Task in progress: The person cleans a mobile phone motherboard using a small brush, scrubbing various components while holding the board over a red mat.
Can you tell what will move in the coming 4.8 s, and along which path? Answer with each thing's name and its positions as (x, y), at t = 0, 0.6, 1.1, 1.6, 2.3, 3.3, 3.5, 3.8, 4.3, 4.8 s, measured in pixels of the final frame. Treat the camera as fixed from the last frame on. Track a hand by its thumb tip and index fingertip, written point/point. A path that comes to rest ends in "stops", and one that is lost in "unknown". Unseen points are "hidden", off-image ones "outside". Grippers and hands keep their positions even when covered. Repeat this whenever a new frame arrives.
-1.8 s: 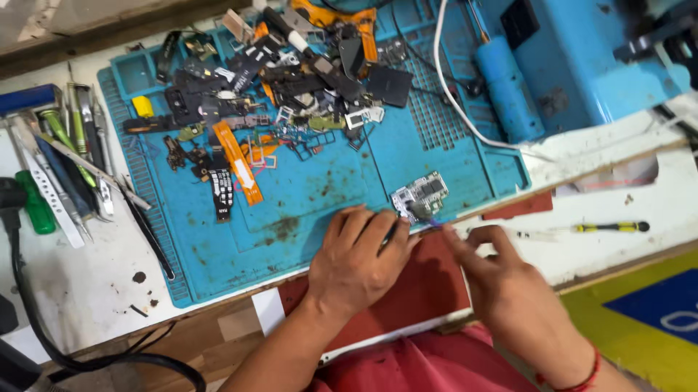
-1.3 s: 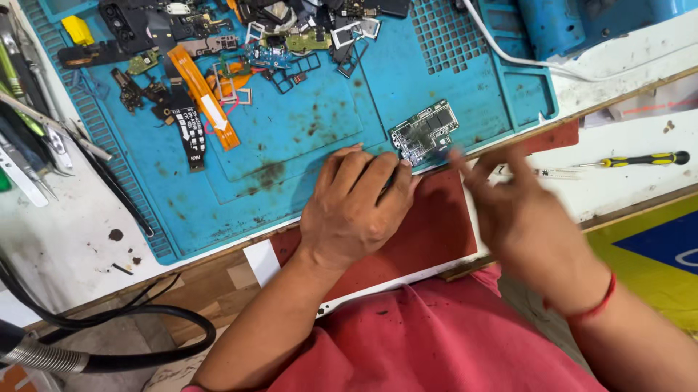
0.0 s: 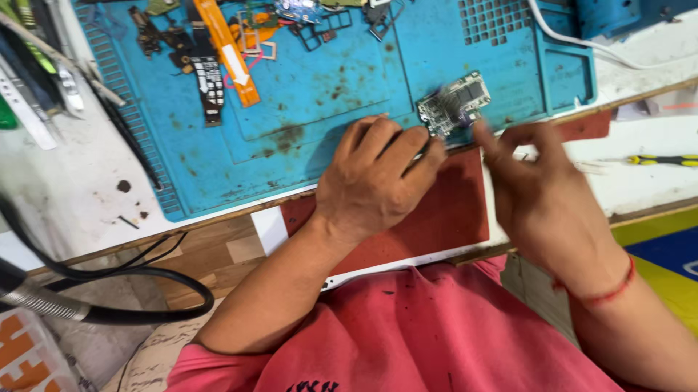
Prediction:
purple toothbrush: (469, 120) (490, 88) (485, 89) (467, 138) (438, 176) (403, 131) (427, 134) (415, 124) (401, 124) (416, 126)
green phone motherboard: (454, 105) (452, 107) (448, 107) (454, 125) (482, 84) (461, 101) (463, 95) (473, 96) (458, 100) (444, 87)
left hand: (431, 156)/(437, 141) (429, 156)/(439, 139) (424, 158)/(432, 140) (434, 167)/(425, 167) (447, 193)/(449, 210) (368, 175)/(379, 144) (383, 184)/(397, 153) (393, 164)/(402, 144) (387, 171)/(384, 156) (393, 185)/(398, 155)
right hand: (502, 175)/(476, 132) (524, 133)/(511, 98) (519, 143)/(497, 98) (507, 189)/(481, 141) (483, 216)/(525, 168) (473, 129)/(475, 44) (478, 117)/(475, 38) (485, 115)/(490, 34) (473, 121)/(466, 41) (467, 107)/(463, 51)

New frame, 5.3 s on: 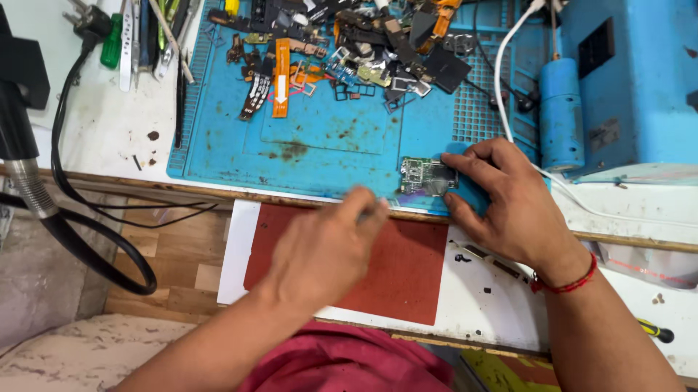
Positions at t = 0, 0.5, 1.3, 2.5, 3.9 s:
purple toothbrush: (399, 199) (380, 169) (408, 199) (393, 184) (387, 166)
left hand: (376, 220)/(381, 207) (350, 199)/(358, 191) (373, 228)/(386, 210) (369, 204)/(361, 205) (350, 203)/(359, 186)
right hand: (449, 199)/(447, 158) (449, 199)/(447, 158) (453, 199)/(451, 157) (457, 188)/(452, 153) (460, 186)/(455, 151)

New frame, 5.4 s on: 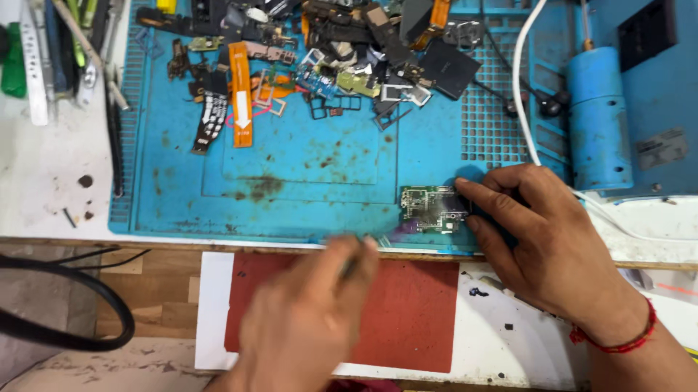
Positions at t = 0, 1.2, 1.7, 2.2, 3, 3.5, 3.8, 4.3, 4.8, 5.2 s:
purple toothbrush: (397, 233) (401, 231) (404, 236) (421, 244) (403, 223) (407, 226) (388, 272) (486, 241) (432, 219) (414, 215)
green phone motherboard: (434, 209) (439, 207) (434, 202) (444, 201) (453, 204) (452, 203) (433, 227) (433, 227) (419, 177) (432, 179)
left hand: (368, 259)/(357, 252) (376, 257)/(361, 247) (378, 266)/(383, 245) (395, 271)/(383, 257) (367, 264)/(376, 242) (362, 272)/(379, 238) (376, 293)/(395, 275) (421, 313)/(422, 249) (392, 212)/(389, 160) (399, 209)/(400, 161)
right hand: (473, 224)/(463, 185) (478, 224)/(467, 184) (476, 219)/(464, 178) (479, 220)/(469, 177) (478, 219)/(467, 178) (481, 218)/(472, 178) (427, 298)/(424, 248) (476, 305)/(503, 261) (447, 295)/(454, 219) (421, 293)/(434, 227)

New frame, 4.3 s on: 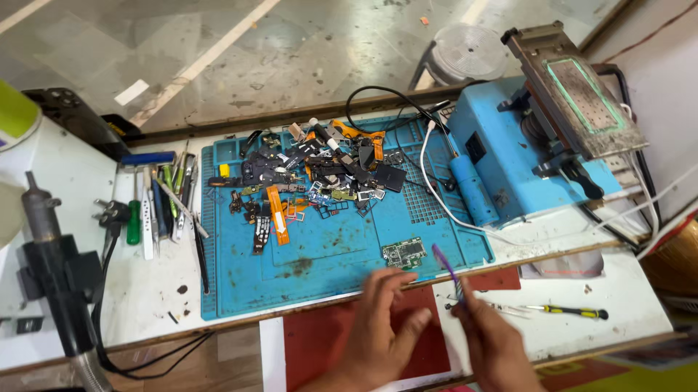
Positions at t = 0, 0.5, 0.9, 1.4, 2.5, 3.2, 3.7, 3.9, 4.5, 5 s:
purple toothbrush: (450, 272) (414, 269) (401, 268) (406, 265) (425, 272) (405, 246) (410, 260) (409, 271) (434, 258) (431, 243)
green phone motherboard: (405, 254) (397, 239) (404, 239) (406, 243) (412, 252) (407, 248) (409, 249) (408, 250) (410, 258) (416, 253)
left hand: (423, 317)/(412, 282) (388, 265)/(377, 236) (391, 263)/(383, 235) (391, 267)/(382, 235) (394, 293)/(400, 272) (398, 292)/(397, 269) (399, 292)/(397, 271) (398, 292)/(398, 271) (404, 281)/(389, 252) (410, 277)/(400, 245)
right hand: (461, 319)/(464, 281) (441, 319)/(427, 265) (423, 321)/(416, 272) (438, 316)/(424, 267) (436, 309)/(428, 264) (435, 293)/(414, 258) (437, 301)/(416, 264) (443, 311)/(419, 276) (457, 296)/(443, 262) (444, 292)/(442, 252)

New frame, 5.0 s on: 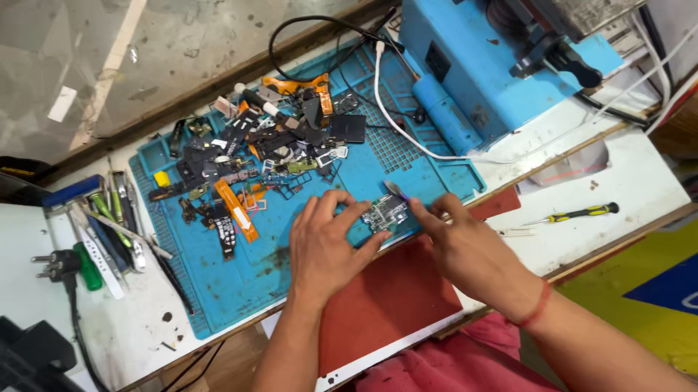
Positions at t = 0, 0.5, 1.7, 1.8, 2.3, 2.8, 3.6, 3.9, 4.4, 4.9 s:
purple toothbrush: (401, 195) (416, 201) (403, 214) (417, 215) (389, 209) (406, 207) (418, 205) (419, 204) (413, 219) (381, 211)
green phone motherboard: (385, 213) (387, 206) (383, 213) (386, 220) (382, 217) (380, 204) (406, 208) (406, 208) (406, 208) (379, 211)
left hand: (386, 238)/(368, 208) (384, 234)/(367, 204) (380, 234)/(364, 207) (377, 239)/(371, 204) (380, 237)/(361, 212) (368, 231)/(363, 219) (377, 286)/(375, 265) (383, 290)/(381, 266) (387, 291)/(385, 262) (370, 233)/(366, 184)
right hand: (426, 242)/(416, 201) (452, 240)/(426, 203) (445, 245)/(416, 217) (459, 241)/(430, 215) (448, 230)/(399, 209) (465, 226)/(417, 203) (471, 225)/(421, 199) (483, 224)/(426, 201) (463, 233)/(412, 214) (425, 248)/(395, 214)

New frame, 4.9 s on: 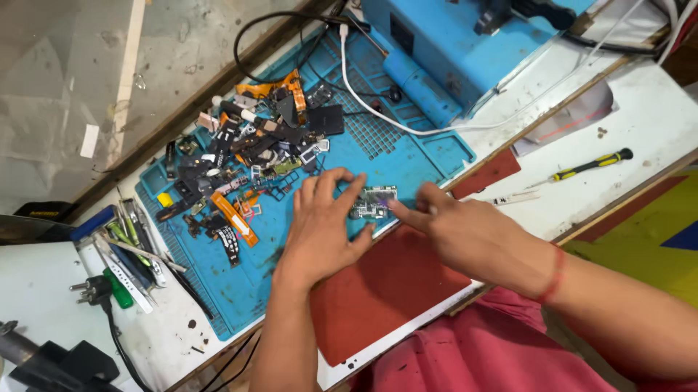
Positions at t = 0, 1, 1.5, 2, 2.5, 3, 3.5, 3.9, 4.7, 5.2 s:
purple toothbrush: (383, 201) (390, 213) (384, 213) (392, 196) (407, 212) (391, 190) (397, 204) (405, 191) (396, 194) (399, 222)
green phone motherboard: (373, 203) (368, 199) (370, 200) (370, 203) (374, 205) (369, 208) (370, 210) (366, 209) (367, 216) (374, 209)
left hand: (371, 225)/(362, 177) (377, 222)/(346, 198) (373, 228)/(350, 201) (374, 228)/(353, 201) (382, 239)/(373, 226) (382, 240)/(373, 231) (381, 239)/(374, 232) (377, 240)/(373, 238) (380, 240)/(362, 221) (378, 237)/(350, 210)
right hand: (430, 234)/(397, 203) (443, 247)/(401, 210) (435, 243)/(388, 210) (430, 222)/(399, 193) (449, 241)/(414, 202) (431, 222)/(406, 192) (434, 235)/(406, 205) (449, 224)/(419, 193) (439, 224)/(408, 194) (438, 254)/(404, 217)

